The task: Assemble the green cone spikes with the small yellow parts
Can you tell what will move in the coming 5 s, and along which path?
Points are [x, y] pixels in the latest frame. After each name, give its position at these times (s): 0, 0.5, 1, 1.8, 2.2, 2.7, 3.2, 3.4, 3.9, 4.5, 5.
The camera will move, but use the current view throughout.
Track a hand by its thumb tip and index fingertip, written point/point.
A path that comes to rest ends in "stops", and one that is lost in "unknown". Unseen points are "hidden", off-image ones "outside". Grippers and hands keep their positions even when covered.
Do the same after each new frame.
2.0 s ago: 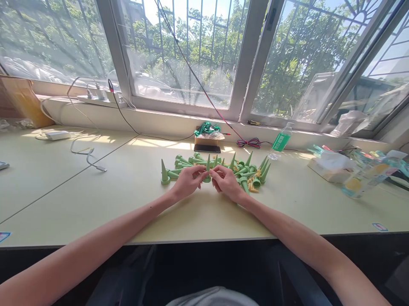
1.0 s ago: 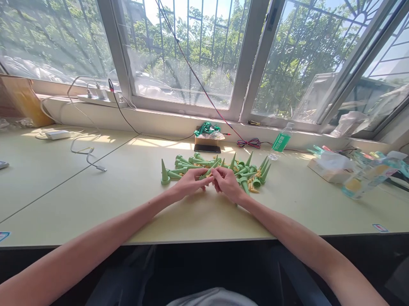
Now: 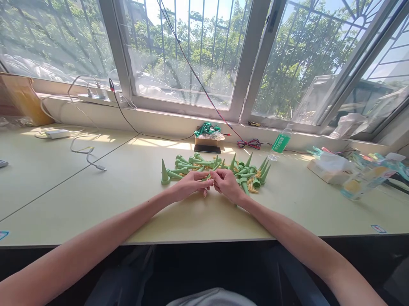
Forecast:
left hand: [215, 182]/[220, 181] [215, 182]/[219, 177] [216, 184]/[219, 177] [215, 187]/[217, 181] [216, 186]/[216, 180] [213, 184]/[208, 179] [211, 184]/[202, 185] [212, 185]/[209, 175] [209, 183]/[202, 177] [210, 181]/[200, 180] [210, 182]/[202, 182]
right hand: [209, 171]/[214, 182] [212, 168]/[216, 182] [214, 167]/[218, 180] [209, 173]/[212, 184] [208, 171]/[213, 183] [212, 170]/[215, 181] [210, 172]/[217, 183] [211, 172]/[216, 183] [229, 157]/[226, 167] [227, 163]/[227, 165] [228, 169]/[223, 168]

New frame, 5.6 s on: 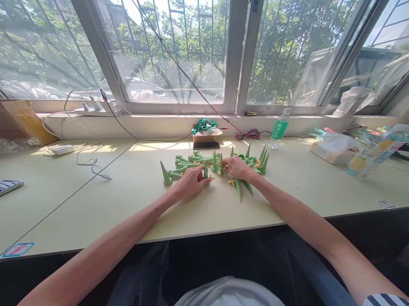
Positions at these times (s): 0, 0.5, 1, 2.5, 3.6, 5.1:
left hand: [211, 179]/[205, 179] [210, 178]/[200, 181] [209, 184]/[198, 185] stops
right hand: [229, 167]/[220, 170] [228, 150]/[226, 150] [212, 162]/[209, 166] [201, 165]/[200, 167] stops

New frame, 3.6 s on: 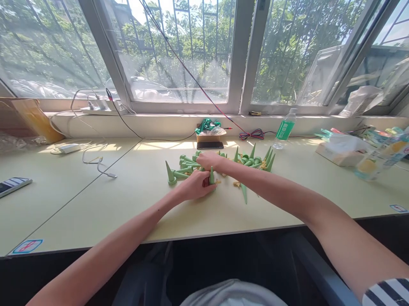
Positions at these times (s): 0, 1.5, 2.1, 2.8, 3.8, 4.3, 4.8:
right hand: [207, 165]/[204, 167] [204, 165]/[202, 165] [208, 165]/[205, 161] [226, 179]/[229, 185] [220, 184]/[219, 181] [220, 184]/[218, 180] [221, 185]/[219, 184]

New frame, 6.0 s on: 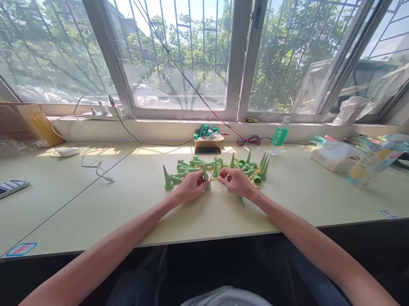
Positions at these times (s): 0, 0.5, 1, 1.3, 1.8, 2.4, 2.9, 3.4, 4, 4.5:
right hand: [219, 179]/[221, 180] [216, 182]/[218, 183] [216, 184]/[217, 185] [216, 184]/[218, 185] [215, 184]/[217, 185] [216, 185]/[216, 185] [216, 186]/[215, 185] [216, 184]/[216, 187] stops

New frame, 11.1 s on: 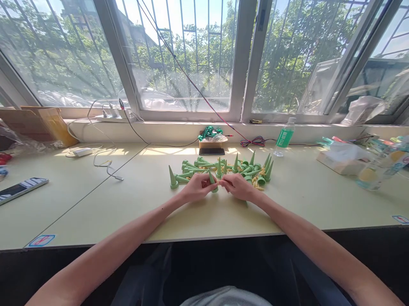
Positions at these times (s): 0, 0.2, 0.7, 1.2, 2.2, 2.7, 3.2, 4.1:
left hand: [220, 186]/[219, 186] [220, 185]/[218, 186] [219, 186]/[217, 186] [219, 187]/[216, 188] [220, 186]/[218, 188] [218, 185]/[218, 184] [217, 186]/[219, 187] [216, 188]/[213, 194]
right hand: [220, 182]/[228, 190] [219, 183]/[223, 186] [220, 184]/[224, 186] [220, 185]/[227, 188] [221, 183]/[227, 190] [220, 186]/[220, 186] [219, 187]/[221, 187] [219, 190]/[221, 191]

